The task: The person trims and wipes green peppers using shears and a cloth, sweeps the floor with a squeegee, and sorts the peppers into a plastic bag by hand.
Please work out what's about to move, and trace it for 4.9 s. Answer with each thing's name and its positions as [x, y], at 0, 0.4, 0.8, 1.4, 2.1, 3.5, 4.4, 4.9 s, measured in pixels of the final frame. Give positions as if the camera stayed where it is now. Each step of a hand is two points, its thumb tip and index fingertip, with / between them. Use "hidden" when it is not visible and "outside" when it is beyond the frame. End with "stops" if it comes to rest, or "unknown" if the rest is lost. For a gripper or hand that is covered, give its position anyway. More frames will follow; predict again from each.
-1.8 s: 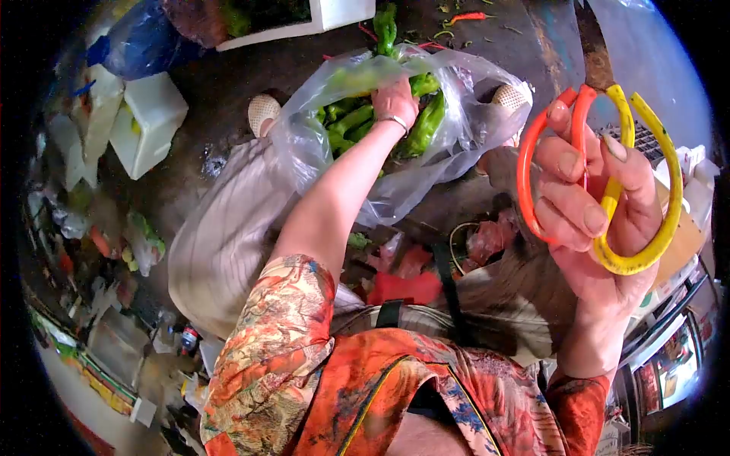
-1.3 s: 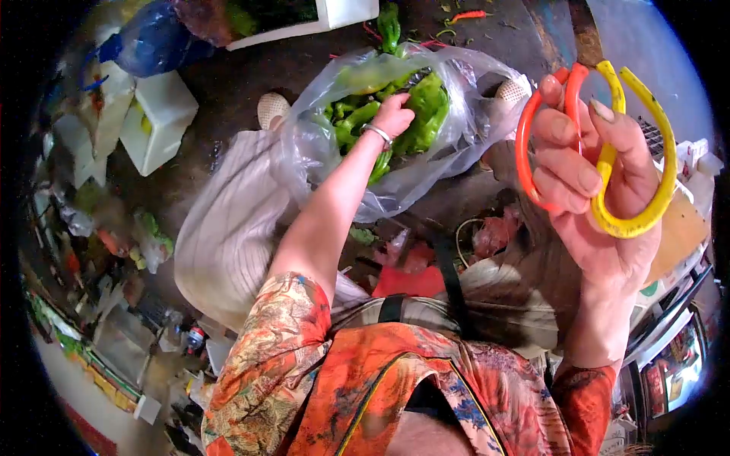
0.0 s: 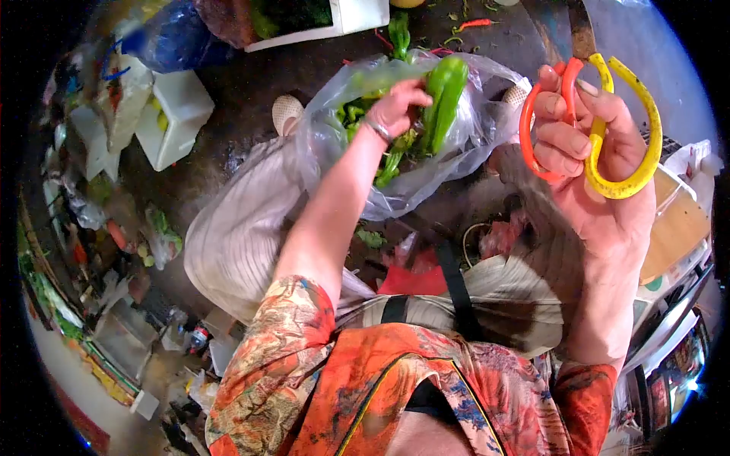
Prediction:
shears with red and yellow handles: [589, 91] [589, 97] [577, 91] [578, 91] [584, 98] [572, 96] [571, 95] [587, 125]
large light green pepper: hidden hidden hidden hidden hidden hidden [371, 115] [386, 125]
broad green pepper: [443, 100] [465, 26] stops
left hand: [429, 98]/[442, 81] [399, 110]/[406, 108] [384, 133]/[378, 102] [380, 136]/[389, 124] [356, 145]/[359, 130] [358, 87]/[365, 75] [367, 117]/[372, 102] [391, 124]/[389, 109]
right hand: [589, 89]/[543, 74] [594, 94]/[544, 77] [579, 85]/[535, 73] [578, 84]/[528, 71] [590, 91]/[538, 77] [574, 85]/[523, 74] [573, 80]/[527, 71] [591, 85]/[572, 82]

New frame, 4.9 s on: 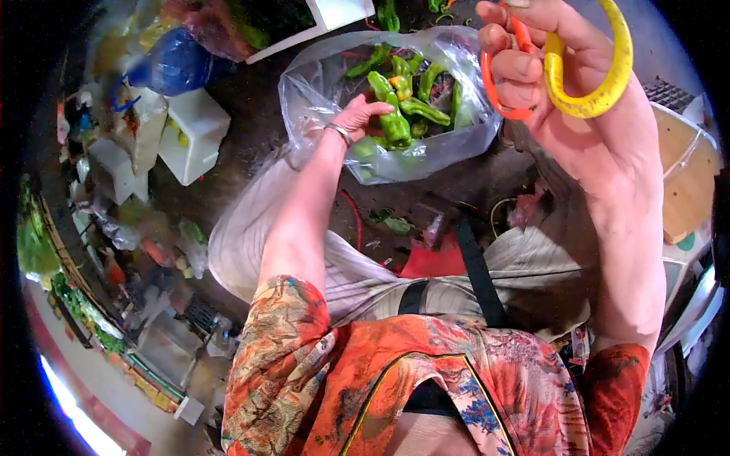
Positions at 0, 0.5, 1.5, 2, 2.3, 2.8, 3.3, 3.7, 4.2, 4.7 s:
shears with red and yellow handles: [545, 46] [556, 39] [536, 32] [539, 23] outside outside outside outside outside outside
large light green pepper: [389, 109] [386, 118] [396, 104] [401, 97] [386, 50] [408, 58] [398, 10] [384, 1] outside [316, 11]
left hand: [392, 107]/[390, 94] [395, 112]/[381, 104] [394, 87]/[385, 96] [388, 79]/[390, 75] [365, 21]/[390, 25] [357, 1]/[421, 6] [375, 87]/outside [362, 79]/outside [266, 54]/outside [302, 52]/[263, 4]
right hand: outside/[515, 7] outside/[538, 5] outside/[517, 4] outside outside outside outside outside outside outside

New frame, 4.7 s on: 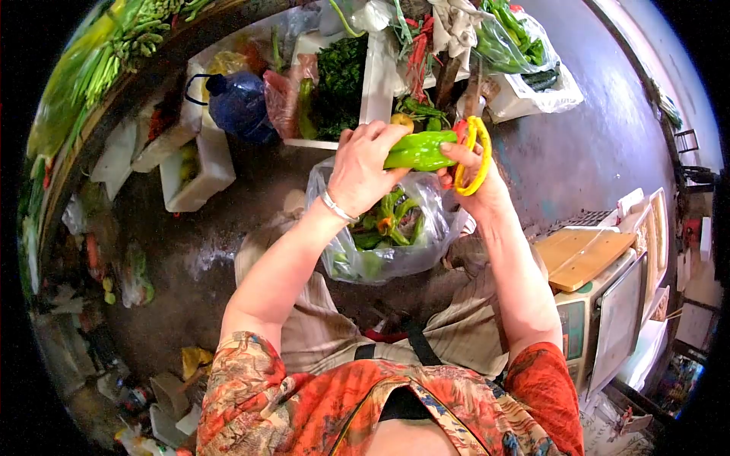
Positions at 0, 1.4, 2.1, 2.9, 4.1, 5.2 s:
shears with red and yellow handles: [471, 137] [478, 145] [465, 153] [455, 165] [493, 153] [472, 156]
large light green pepper: [417, 152] [410, 134] [409, 134] [400, 149] [426, 148] [419, 161]
left hand: [400, 163]/[405, 138] [408, 155]/[408, 113] [403, 142]/[398, 140] [412, 145]/[410, 131] [375, 115]/[378, 133] [394, 175]/[411, 141]
right hand: [449, 146]/[444, 138] [464, 145]/[451, 141] [448, 155]/[442, 150] [428, 184]/[435, 160] [476, 150]/[471, 152] [454, 153]/[450, 157]

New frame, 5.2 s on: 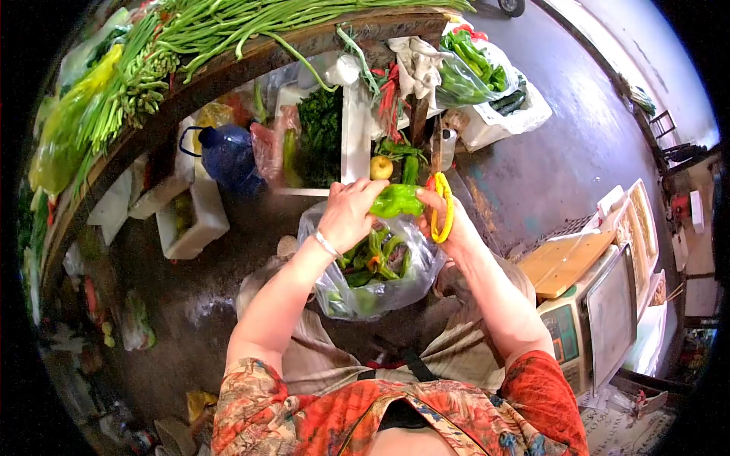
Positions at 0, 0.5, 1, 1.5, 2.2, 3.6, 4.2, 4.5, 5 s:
shears with red and yellow handles: [439, 190] [441, 187] [439, 189] [434, 196] [416, 199] [410, 205] [410, 197] [405, 191] [233, 24]
large light green pepper: [394, 201] [363, 181] [368, 186] [365, 184] [351, 175] [330, 166] [328, 172] [313, 176] [305, 178]
left hand: [373, 215]/[384, 184] [370, 179]/[383, 183] [374, 189]/[385, 187] [373, 186]/[386, 182] [375, 189]/[373, 175] [318, 156]/[354, 162] [336, 168]/[347, 165] [311, 171]/[334, 171] [318, 186]/[317, 154]
right hand: [422, 190]/[421, 194] [424, 185]/[425, 189] [422, 188]/[422, 190] [415, 196]/[413, 199] [424, 194]/[391, 210] [390, 220]/[400, 211] [392, 211]/[403, 205] [382, 201]/[400, 194] [211, 47]/[253, 21]

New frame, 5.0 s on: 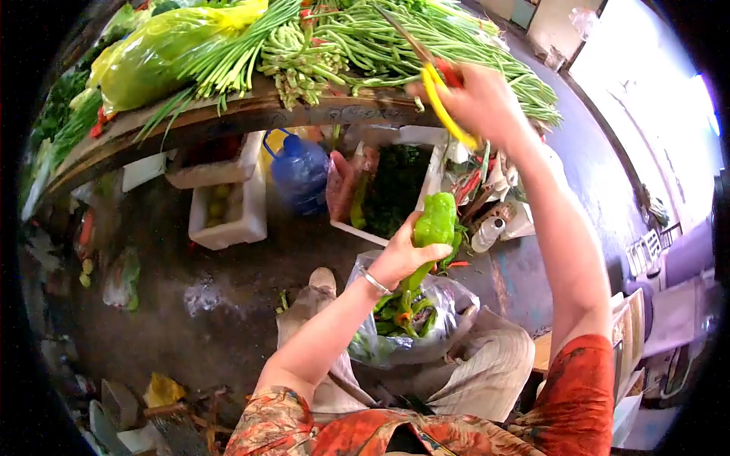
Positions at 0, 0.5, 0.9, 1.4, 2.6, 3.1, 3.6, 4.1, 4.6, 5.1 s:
shears with red and yellow handles: [435, 78] [382, 54] [342, 40] stops
large light green pepper: [431, 237] [419, 230] [423, 227] [434, 226] [442, 228] [456, 241] [457, 261] [458, 233] [472, 237] [472, 233]
stained white cloth: [505, 177] [505, 177] [507, 167] [493, 216] [498, 241] [495, 245] [484, 257] [494, 260] stops
left hand: [448, 249]/[443, 220] [433, 234]/[429, 217] [433, 228]/[434, 216] [443, 223]/[445, 221] [442, 216]/[450, 223] [458, 236]/[458, 224] [462, 249]/[456, 236] [454, 228]/[454, 215] [478, 243]/[472, 227] [456, 217]/[446, 221]
right hand: [424, 91]/[451, 87] [414, 3]/outside [518, 155]/[526, 147] [537, 194]/[529, 189] [484, 245]/[484, 213] [486, 241]/[492, 214] [473, 235]/[474, 209] [477, 229]/[481, 204] [476, 240]/[480, 214] [477, 238]/[482, 214]

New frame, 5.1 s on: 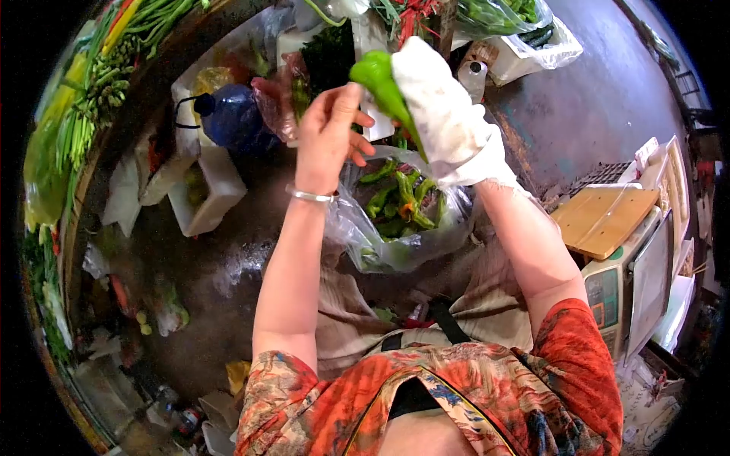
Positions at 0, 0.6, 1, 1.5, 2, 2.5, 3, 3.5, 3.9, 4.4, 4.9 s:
large light green pepper: [389, 97] [365, 132] [367, 109] [358, 101] [363, 103] [361, 97] [402, 138] [393, 122] [406, 123] [402, 135] [375, 96]
stained white cloth: [446, 116] [443, 151] [459, 138] [441, 134] [462, 127] [455, 132] [456, 136] [475, 122] [472, 118] [460, 128] [451, 135]
left hand: [351, 87]/[358, 95] [333, 86]/[342, 101] [311, 81]/[323, 101] [339, 83]/[339, 86] [359, 98]/[354, 82] [395, 124]/[376, 86] [428, 157]/[412, 103] [417, 147]/[403, 93] [404, 150]/[383, 99] [406, 149]/[387, 103] [380, 118]/[358, 84]
right hand: [401, 100]/[391, 63] [391, 118]/[380, 141] [412, 114]/[399, 95] [405, 123]/[384, 92] [422, 86]/[411, 51] [419, 109]/[404, 78] [435, 136]/[419, 103] [425, 96]/[415, 66] [436, 101]/[425, 66] [425, 108]/[409, 75] [413, 173]/[425, 69]

